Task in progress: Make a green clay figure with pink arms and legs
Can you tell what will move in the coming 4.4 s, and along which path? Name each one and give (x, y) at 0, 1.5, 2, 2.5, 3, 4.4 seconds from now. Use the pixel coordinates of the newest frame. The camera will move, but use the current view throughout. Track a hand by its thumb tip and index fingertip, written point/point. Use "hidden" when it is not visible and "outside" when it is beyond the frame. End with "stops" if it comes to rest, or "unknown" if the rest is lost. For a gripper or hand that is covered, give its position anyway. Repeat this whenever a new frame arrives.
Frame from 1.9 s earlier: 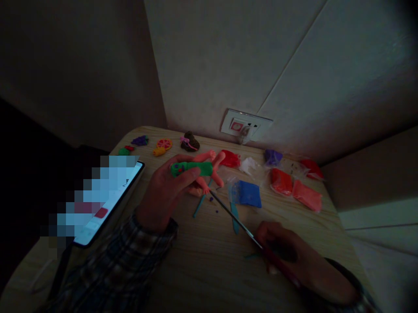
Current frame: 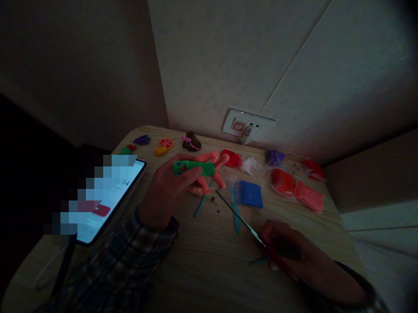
green clay figure with pink limbs: (199, 169) (230, 205) (234, 207) (241, 201) (239, 199) (236, 209)
red-handled scissors: (260, 241) hidden (297, 224) stops
left hand: (206, 167)/(199, 164) (232, 201)/(230, 187) (236, 207)/(233, 186) (232, 195)/(225, 193) (237, 198)/(229, 192) (239, 208)/(228, 193)
right hand: (259, 255)/(267, 252) (264, 208)/(251, 211) (241, 206)/(242, 215) (249, 201)/(245, 206) (246, 202)/(249, 197) (249, 213)/(244, 211)

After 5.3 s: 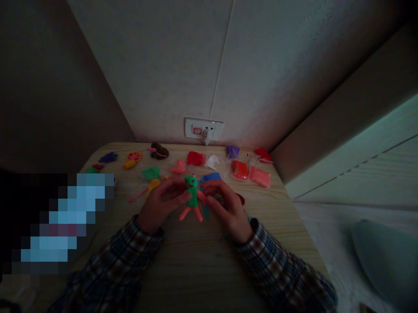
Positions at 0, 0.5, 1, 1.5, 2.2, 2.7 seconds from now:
green clay figure with pink limbs: (193, 197) (197, 195) (199, 198) (209, 191) (212, 144) (195, 119)
left hand: (194, 195)/(188, 189) (190, 191)/(192, 188) (193, 197)/(195, 190) (193, 192)/(190, 193) (183, 138)/(194, 143) (196, 118)/(192, 118)
right hand: (204, 197)/(201, 191) (203, 194)/(204, 187) (204, 194)/(201, 193) (213, 185)/(209, 186) (218, 137)/(213, 139) (209, 114)/(199, 118)

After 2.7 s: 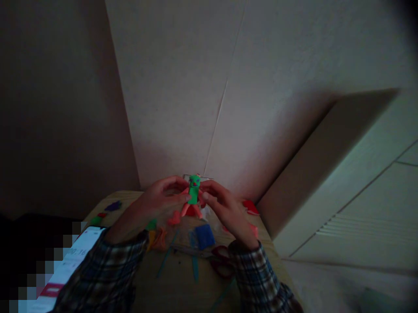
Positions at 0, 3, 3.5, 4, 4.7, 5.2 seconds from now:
green clay figure with pink limbs: (193, 194) (144, 132) (144, 132) (147, 133) (146, 137) (146, 136)
red-handled scissors: (209, 256) hidden hidden (217, 207) stops
left hand: (194, 195)/(192, 191) (145, 133)/(141, 129) (147, 136)/(146, 128) (150, 137)/(145, 127) (148, 141)/(143, 130) (148, 143)/(144, 133)

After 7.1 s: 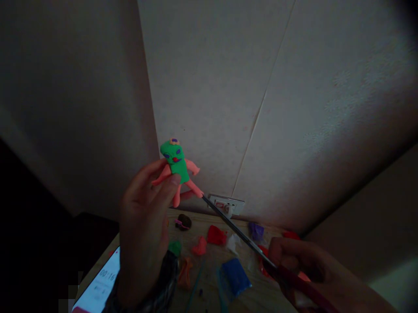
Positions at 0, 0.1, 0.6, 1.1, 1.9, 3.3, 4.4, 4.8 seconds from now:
green clay figure with pink limbs: (178, 169) (179, 169) (173, 167) (172, 166) (175, 167) (176, 168) (167, 165) (170, 163)
red-handled scissors: (261, 254) (261, 255) (258, 254) (255, 249) (258, 253) (257, 253) (252, 252) (256, 249)
left hand: (181, 174)/(177, 165) (181, 174)/(178, 166) (176, 172)/(173, 162) (175, 172)/(172, 162) (177, 174)/(172, 160) (178, 174)/(173, 159) (173, 172)/(171, 167) (177, 173)/(169, 171)
right hand: (264, 291)/(274, 281) (264, 285)/(276, 282) (271, 275)/(265, 276) (263, 268)/(260, 267) (263, 276)/(261, 274) (261, 272)/(265, 274) (262, 273)/(261, 268) (266, 271)/(263, 272)

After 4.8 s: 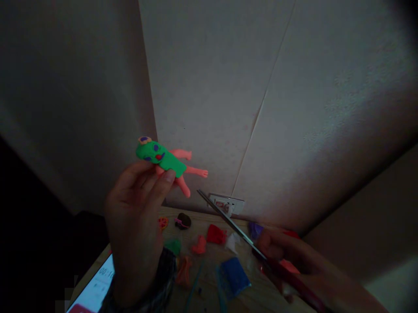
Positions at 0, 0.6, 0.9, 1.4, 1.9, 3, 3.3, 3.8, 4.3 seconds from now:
left hand: (174, 171)/(166, 169) (178, 171)/(171, 168) (177, 173)/(162, 166) (178, 172)/(164, 167) (177, 174)/(162, 165) (175, 171)/(155, 164) (175, 172)/(158, 166) (175, 172)/(156, 165) (175, 171)/(162, 165)
right hand: (265, 272)/(262, 272) (257, 273)/(261, 275) (254, 263)/(258, 273) (258, 273)/(258, 272) (257, 275)/(258, 274) (260, 269)/(258, 270) (257, 264)/(257, 272) (256, 269)/(258, 273) (259, 260)/(258, 272)

